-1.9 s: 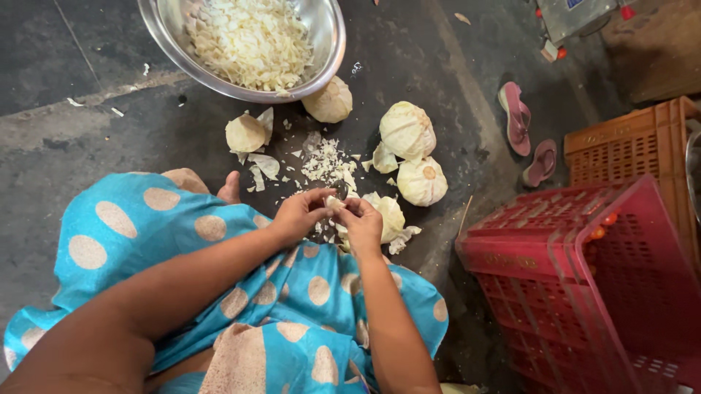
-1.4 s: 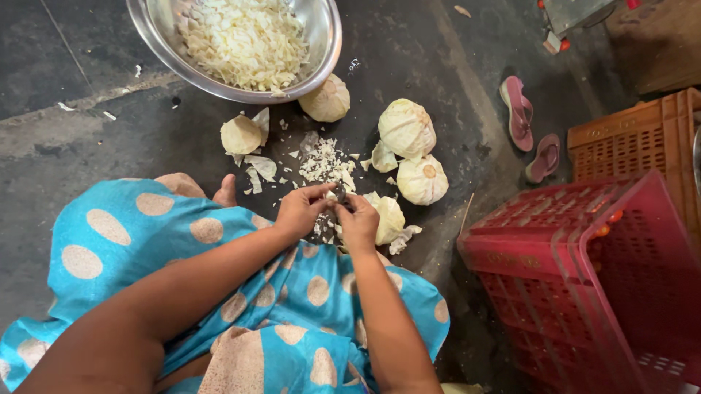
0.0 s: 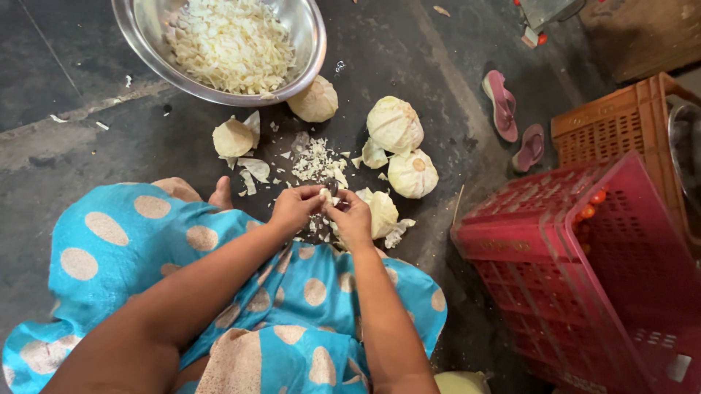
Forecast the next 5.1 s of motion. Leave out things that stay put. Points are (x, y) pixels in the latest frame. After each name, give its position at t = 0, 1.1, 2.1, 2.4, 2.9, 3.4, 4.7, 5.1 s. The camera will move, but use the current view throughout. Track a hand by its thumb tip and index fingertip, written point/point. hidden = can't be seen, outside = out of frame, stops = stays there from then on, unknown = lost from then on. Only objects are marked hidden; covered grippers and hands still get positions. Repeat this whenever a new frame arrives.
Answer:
pale cabbage chunk: (232, 139) (232, 139) (232, 139) (232, 139) (232, 139) (232, 139) (238, 151) (269, 161)
left hand: (323, 196)/(326, 190) (317, 187)/(319, 186) (320, 205)/(322, 209) (317, 197)/(317, 196) (321, 198)/(321, 191) (315, 199)/(313, 194) (254, 155)/(244, 133) (276, 172)/(272, 149)
right hand: (326, 204)/(329, 192) (320, 200)/(323, 192) (326, 215)/(329, 209) (346, 208)/(350, 201) (331, 201)/(334, 196) (327, 205)/(327, 199) (347, 213)/(347, 205) (348, 213)/(350, 206)

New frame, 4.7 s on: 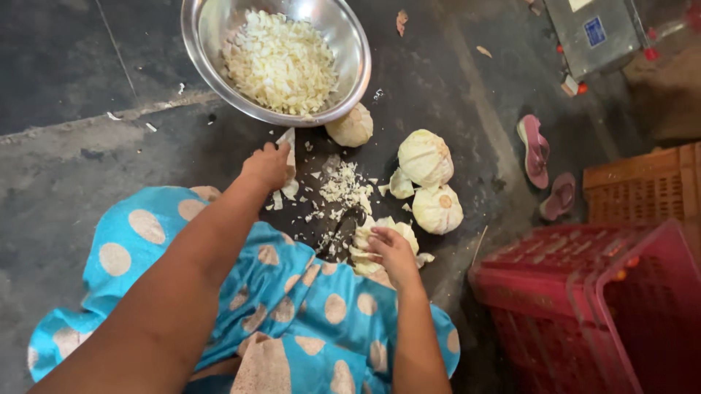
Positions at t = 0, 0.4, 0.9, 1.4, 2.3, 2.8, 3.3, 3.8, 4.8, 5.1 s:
pale cabbage chunk: (278, 164) (305, 177) (347, 231) (348, 227) (348, 220) (343, 221) (346, 218) (361, 205) (374, 196) (377, 210)
cut cabbage wedge: hidden hidden hidden hidden hidden hidden hidden (338, 203) (340, 172) (277, 149)
left hand: (290, 170)/(284, 147) (309, 189)/(308, 166) (344, 241)/(347, 205) (338, 238)/(352, 210) (340, 225)/(349, 205) (338, 220)/(343, 204) (342, 215)/(344, 200) (342, 207)/(344, 192) (340, 178)/(339, 156) (278, 159)/(266, 138)
right hand: (372, 238)/(371, 230) (372, 238)/(374, 231) (355, 240)/(360, 220) (353, 241)/(358, 216) (355, 228)/(358, 210) (349, 224)/(352, 210) (356, 221)/(357, 206) (368, 210)/(362, 202) (382, 204)/(379, 193) (391, 213)/(379, 208)

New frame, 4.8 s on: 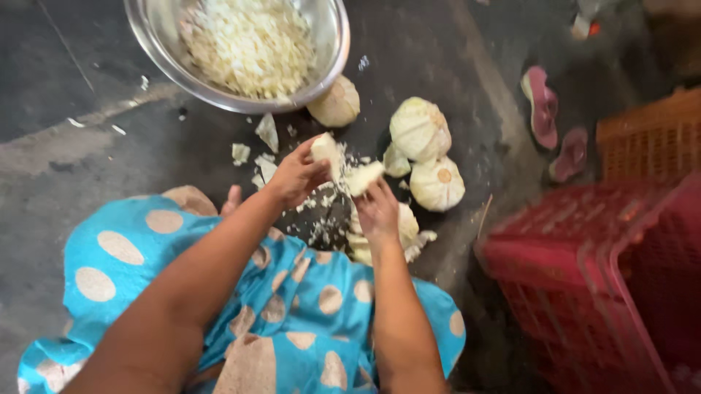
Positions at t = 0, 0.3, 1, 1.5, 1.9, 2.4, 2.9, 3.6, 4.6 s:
pale cabbage chunk: (364, 177) (370, 191) (357, 217) (329, 220) (329, 211) (327, 203) (326, 211) (328, 209) (335, 212)
cut cabbage wedge: (326, 154) (258, 137) (246, 152) stops
left hand: (325, 162)/(323, 138) (259, 148)/(243, 126) (305, 172)/(295, 179) (326, 214)/(334, 204) (327, 206)/(332, 196) (327, 194)/(326, 186) (322, 204)/(326, 195) (327, 203)/(326, 193) (326, 202)/(333, 195)
right hand: (374, 184)/(370, 173) (384, 193)/(372, 188) (358, 244)/(368, 201) (333, 238)/(346, 209) (338, 225)/(345, 206) (340, 211)/(342, 201) (331, 224)/(336, 209) (335, 221)/(335, 212) (336, 230)/(342, 211)

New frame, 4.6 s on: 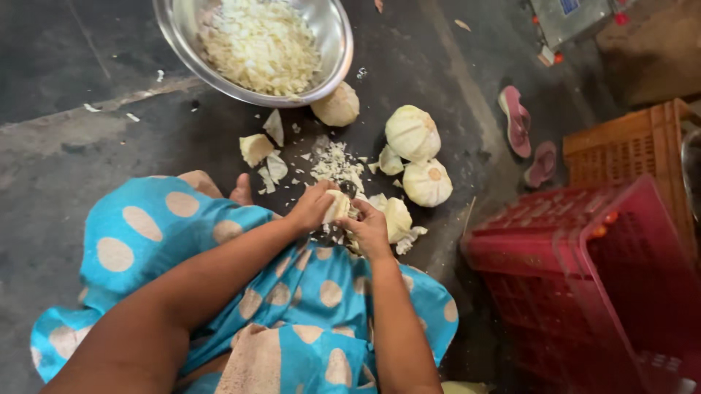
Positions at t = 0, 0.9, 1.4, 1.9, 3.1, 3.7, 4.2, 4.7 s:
pale cabbage chunk: (337, 206) (322, 188) (339, 205) (334, 203) (335, 119) (319, 197) (329, 208) (328, 203)
left hand: (329, 196)/(335, 191) (319, 182)/(318, 177) (333, 195)/(336, 191) (329, 194)/(329, 188) (324, 120)/(323, 104) (320, 191)/(323, 186) (327, 201)/(332, 194) (326, 199)/(329, 189)
right hand: (339, 221)/(344, 204) (331, 197)/(338, 186) (336, 219)/(343, 200) (337, 217)/(339, 195) (349, 150)/(368, 117) (349, 216)/(354, 201) (327, 224)/(336, 198) (330, 221)/(337, 198)

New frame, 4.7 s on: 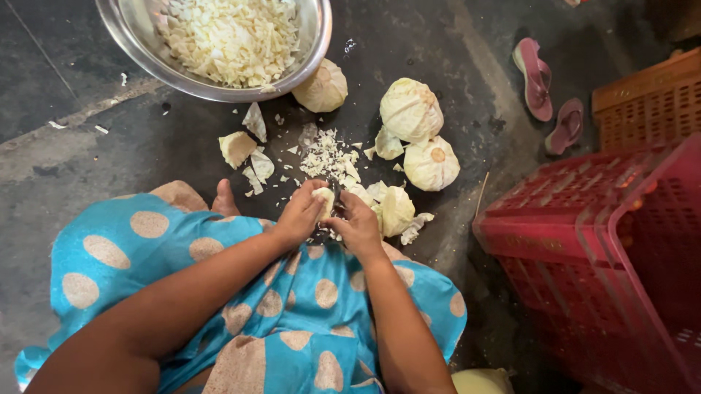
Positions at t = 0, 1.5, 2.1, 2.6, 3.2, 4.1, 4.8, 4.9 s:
pale cabbage chunk: (323, 201) (326, 206) (294, 155) (322, 196) (321, 212) (317, 199) (321, 202) (322, 202)
left hand: (320, 197)/(323, 185) (326, 206)/(328, 197) (291, 151)/(299, 134) (314, 194)/(323, 181) (319, 212)/(329, 193) (317, 197)/(323, 182) (321, 201)/(329, 188) (320, 202)/(327, 188)
right hand: (326, 221)/(331, 194) (328, 223)/(329, 212) (355, 90)/(369, 60) (325, 231)/(345, 196) (333, 213)/(336, 200) (330, 199)/(335, 194) (333, 206)/(335, 194) (332, 205)/(335, 194)

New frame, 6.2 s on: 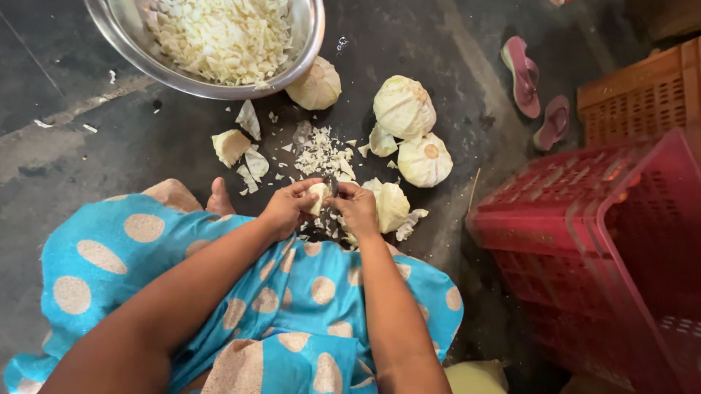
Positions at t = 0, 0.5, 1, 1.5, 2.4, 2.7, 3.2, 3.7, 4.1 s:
pale cabbage chunk: (318, 197) (314, 190) (319, 214) (222, 77) (318, 215) (319, 209) (321, 198) (314, 196) (313, 192)
left hand: (315, 194)/(321, 182) (312, 189)/(318, 178) (318, 210)/(326, 201) (224, 82)/(225, 59) (318, 201)/(320, 211) (316, 196)/(316, 209) (316, 197)/(316, 192) (313, 209)/(314, 182) (314, 204)/(313, 182)
right hand: (326, 201)/(326, 188) (323, 193)/(327, 187) (324, 219)/(324, 204) (299, 18)/outside (327, 222)/(331, 204) (330, 214)/(330, 202) (324, 204)/(326, 191) (329, 203)/(330, 190) (329, 195)/(330, 190)

